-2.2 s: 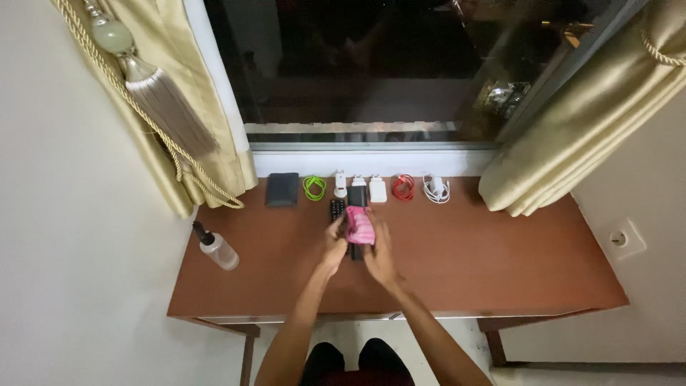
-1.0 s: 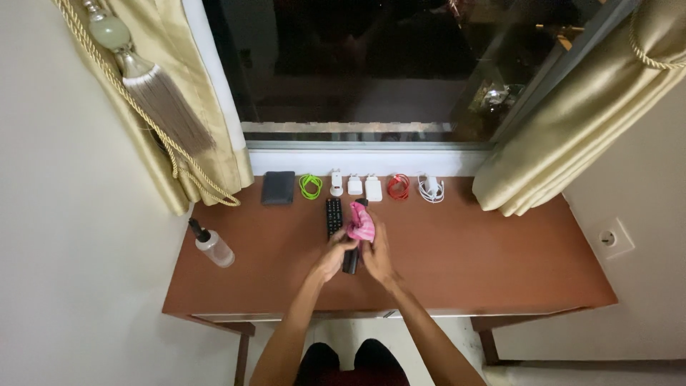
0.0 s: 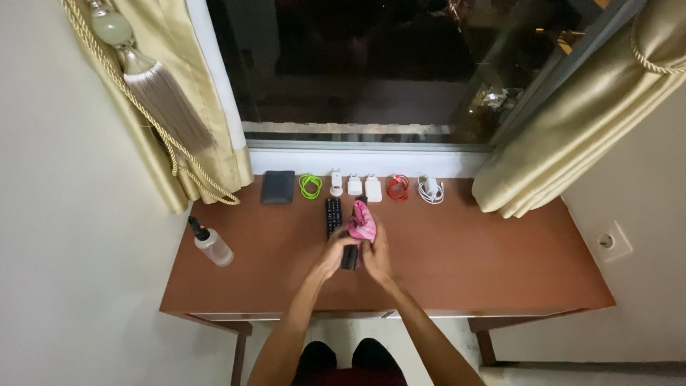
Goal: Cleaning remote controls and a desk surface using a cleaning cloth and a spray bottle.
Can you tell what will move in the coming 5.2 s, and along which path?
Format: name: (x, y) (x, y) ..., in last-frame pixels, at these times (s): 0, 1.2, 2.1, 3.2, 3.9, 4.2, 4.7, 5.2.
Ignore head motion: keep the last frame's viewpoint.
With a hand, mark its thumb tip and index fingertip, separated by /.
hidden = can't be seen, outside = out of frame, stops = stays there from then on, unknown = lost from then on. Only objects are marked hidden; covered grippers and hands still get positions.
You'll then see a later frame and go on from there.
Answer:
black remote with a white button: (354, 235) (358, 232) (358, 233) (366, 222) (372, 206) (373, 198) (367, 190) (372, 201)
pink checked cloth: (362, 222) (358, 227) (360, 225) (368, 211) (375, 191) (377, 174) (368, 174) (377, 161)
left hand: (357, 241)/(363, 222) (354, 244)/(353, 221) (357, 241)/(356, 223) (363, 230)/(359, 210) (369, 214)/(362, 192) (372, 205)/(367, 186) (364, 199)/(358, 178) (369, 205)/(364, 186)
right hand: (366, 237)/(372, 214) (364, 242)/(366, 214) (365, 242)/(367, 212) (373, 227)/(376, 198) (380, 210)/(384, 176) (384, 193)/(386, 157) (378, 195)/(373, 161) (387, 183)/(389, 142)

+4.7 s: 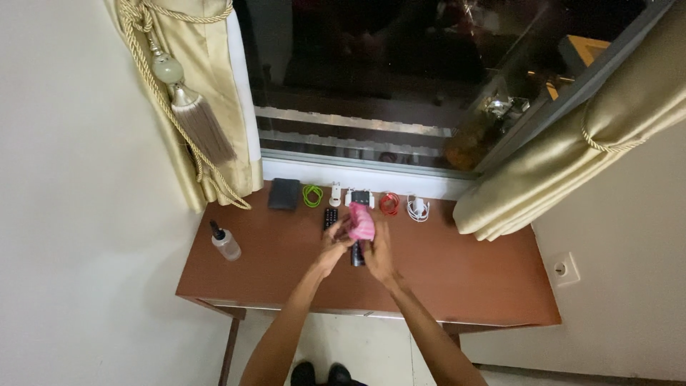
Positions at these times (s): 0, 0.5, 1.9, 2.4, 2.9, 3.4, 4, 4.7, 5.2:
black remote with a white button: (359, 228) (362, 239) (361, 243) (363, 245) (359, 240) (350, 212) (356, 233) (333, 249) (329, 243)
pink checked cloth: (361, 222) (369, 214) (367, 220) (369, 214) (362, 218) (354, 222) (362, 215) (337, 236) (321, 246)
left hand: (356, 238)/(353, 216) (360, 244)/(357, 224) (361, 250)/(360, 230) (361, 253)/(361, 232) (360, 244)/(361, 233) (351, 226)/(345, 203) (351, 241)/(353, 222) (328, 254)/(328, 236) (321, 247)/(329, 246)
right hand: (367, 239)/(366, 212) (375, 232)/(379, 202) (373, 239)/(376, 209) (376, 230)/(378, 202) (374, 239)/(370, 205) (365, 242)/(359, 209) (369, 235)/(371, 206) (339, 252)/(347, 225) (326, 265)/(331, 234)

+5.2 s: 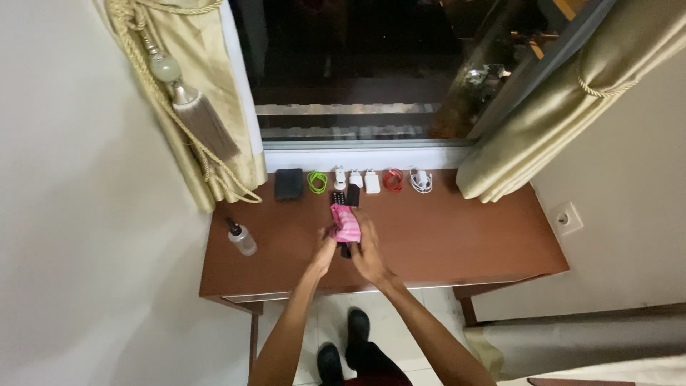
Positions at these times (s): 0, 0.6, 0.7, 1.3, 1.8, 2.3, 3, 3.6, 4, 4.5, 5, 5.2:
black remote with a white button: (349, 221) (368, 208) (371, 206) (369, 154) (383, 158) (378, 157) (379, 158) (369, 162) (374, 172) (377, 169) (378, 176) (375, 169)
pink checked cloth: (345, 223) (373, 176) (378, 166) (387, 171) (414, 174) (410, 170) (391, 159) (373, 160) (381, 144) (381, 138) (378, 147) (377, 148)
left hand: (342, 225)/(349, 224) (364, 210)/(365, 195) (367, 208)/(367, 192) (368, 167)/(360, 149) (393, 172)/(376, 153) (389, 169)/(371, 153) (383, 172)/(360, 145) (367, 179)/(356, 151) (379, 172)/(380, 162) (372, 165)/(380, 159) (372, 173)/(378, 169) (368, 173)/(370, 167)
right hand: (352, 240)/(354, 210) (377, 193)/(384, 165) (382, 183)/(386, 154) (391, 186)/(397, 158) (413, 177)/(428, 165) (412, 173)/(426, 160) (402, 172)/(393, 146) (386, 177)/(373, 149) (390, 159)/(383, 134) (390, 155)/(384, 126) (388, 162)/(380, 135) (385, 165)/(378, 137)

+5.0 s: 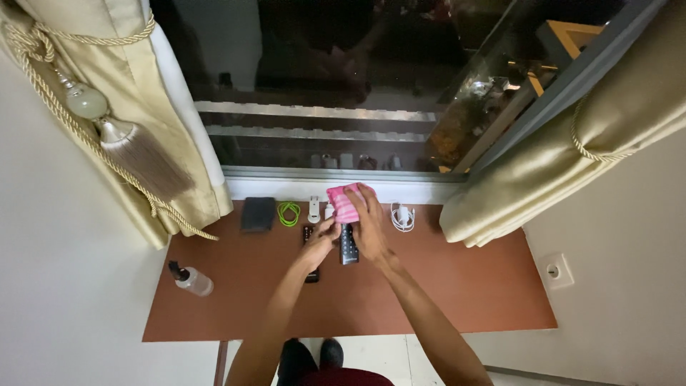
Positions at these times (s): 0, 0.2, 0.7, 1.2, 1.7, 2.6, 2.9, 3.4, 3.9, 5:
black remote with a white button: (348, 227) (346, 219) (344, 217) (341, 191) (351, 208) (351, 218) (348, 208) (332, 178) (346, 204) (337, 184)
pink checked cloth: (345, 203) (344, 204) (347, 211) (349, 216) (357, 200) (353, 195) (350, 196) (351, 212) (357, 198) (343, 213)
left hand: (341, 225)/(350, 219) (338, 224)/(342, 214) (336, 221)/(341, 206) (336, 206)/(332, 186) (346, 206)/(348, 195) (344, 220)/(345, 202) (338, 212)/(336, 191) (324, 183)/(319, 168) (339, 201)/(339, 183) (332, 199)/(329, 174)
right hand: (358, 219)/(347, 192) (353, 223)/(345, 193) (360, 225)/(350, 198) (359, 233)/(349, 207) (366, 212)/(359, 184) (366, 207)/(347, 183) (363, 222)/(343, 186) (358, 231)/(342, 206) (369, 214)/(358, 182) (352, 228)/(343, 199)

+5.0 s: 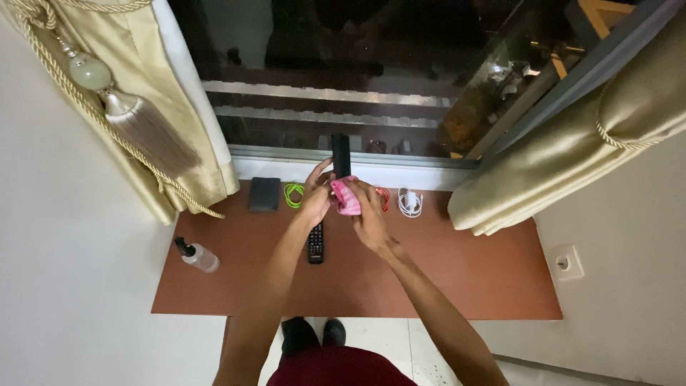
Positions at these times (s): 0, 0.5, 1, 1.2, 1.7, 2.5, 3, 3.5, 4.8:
black remote with a white button: (342, 168) (348, 195) (328, 177) (315, 192) (309, 248) (337, 268) (352, 221) (357, 222) (340, 226)
pink checked cloth: (346, 196) (359, 179) (329, 207) (315, 230) (286, 260) (341, 252) (379, 224) (401, 228) (387, 241)
left hand: (335, 183)/(333, 158) (346, 196)/(346, 173) (322, 192)/(318, 169) (304, 202)/(303, 187) (296, 245)/(311, 242) (327, 255)/(342, 257) (353, 224)/(352, 216) (358, 222)/(350, 211) (321, 247)/(320, 222)
right hand: (355, 212)/(347, 183) (370, 199)/(360, 165) (344, 225)/(330, 194) (336, 250)/(318, 214) (308, 269)/(288, 242) (353, 262)/(347, 236) (387, 239)/(380, 212) (386, 243)/(383, 217) (340, 258)/(340, 227)

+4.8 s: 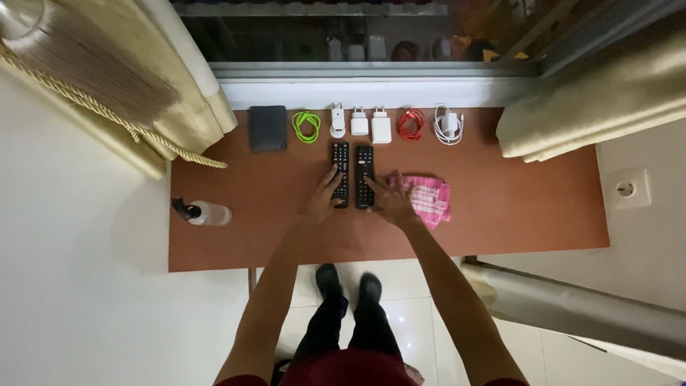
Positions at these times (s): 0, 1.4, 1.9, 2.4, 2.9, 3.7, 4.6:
right hand: (365, 214)/(365, 177) (365, 202)/(361, 174) (364, 199)/(360, 171) (362, 200)/(360, 172) (366, 200)/(360, 171) (364, 203)/(359, 173) (375, 204)/(390, 173)

